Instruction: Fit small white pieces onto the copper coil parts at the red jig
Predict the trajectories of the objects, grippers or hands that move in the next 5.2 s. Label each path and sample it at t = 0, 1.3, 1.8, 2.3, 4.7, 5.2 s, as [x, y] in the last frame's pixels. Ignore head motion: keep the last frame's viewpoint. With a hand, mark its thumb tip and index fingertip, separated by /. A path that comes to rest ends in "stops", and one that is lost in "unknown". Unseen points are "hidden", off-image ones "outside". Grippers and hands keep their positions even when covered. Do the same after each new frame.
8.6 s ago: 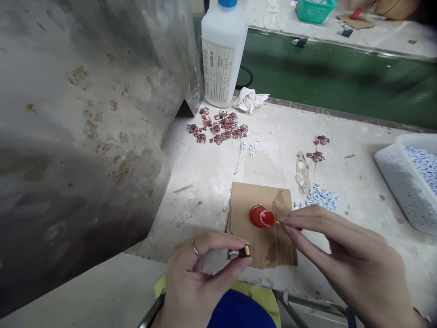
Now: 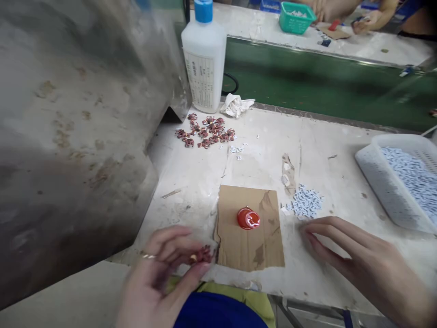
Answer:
copper coil part: hidden [229, 254] [238, 255] [240, 255] hidden hidden
small white piece: hidden [254, 248] [244, 253] hidden hidden hidden
small white piece: hidden hidden hidden hidden [301, 217] [299, 226]
right hand: [313, 238]/[305, 235] [272, 253]/[258, 252] [260, 263]/[246, 261] [269, 268]/[243, 259] [314, 223]/[306, 220] [319, 238]/[308, 231]

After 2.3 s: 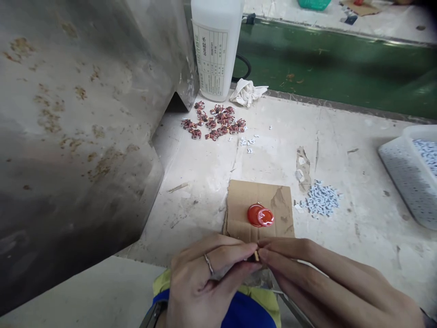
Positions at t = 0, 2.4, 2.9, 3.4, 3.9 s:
copper coil part: hidden [230, 269] [239, 273] [254, 267] [255, 263]
small white piece: hidden [319, 215] [315, 224] [312, 223] [313, 218]
left hand: [257, 259]/[259, 254] [230, 274]/[233, 268] [241, 278]/[244, 272] [257, 270]/[260, 268] [255, 268]/[258, 264]
right hand: [289, 271]/[260, 260] [334, 222]/[324, 219] [338, 237]/[325, 230] [325, 229]/[319, 226] [324, 230]/[316, 225]

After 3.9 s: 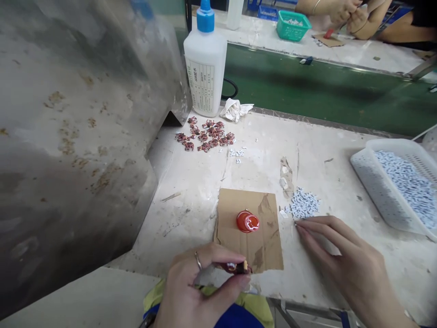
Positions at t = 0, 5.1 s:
copper coil part: [241, 267] [369, 115]
right hand: [305, 234]/[298, 229] [296, 218]/[286, 210]

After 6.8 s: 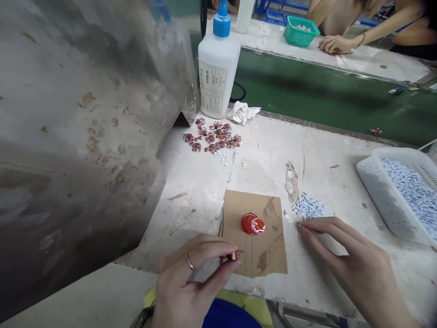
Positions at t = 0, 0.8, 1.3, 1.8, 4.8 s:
copper coil part: [232, 256] [235, 258] [248, 261] [250, 259] [303, 147]
small white piece: [299, 224] [265, 226] [258, 259] hidden hidden
left hand: [231, 255]/[237, 255] [236, 259]/[241, 254] [251, 264]/[251, 260] [252, 264]/[254, 262] unknown
right hand: [308, 233]/[303, 231] [280, 233]/[269, 234] [270, 266]/[259, 267] [273, 278]/[253, 264] [308, 236]/[294, 227]

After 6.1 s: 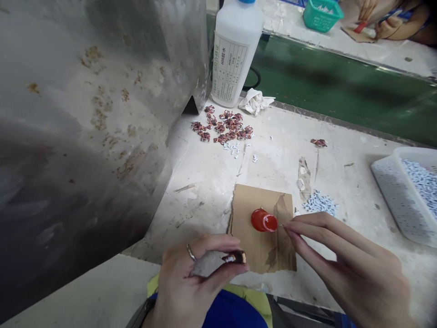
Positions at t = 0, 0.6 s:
copper coil part: [237, 258] [256, 260]
small white piece: [281, 226] [265, 260]
left hand: [246, 259]/[241, 250] [258, 261]/[256, 259]
right hand: [297, 235]/[286, 234] [278, 270]/[271, 270]

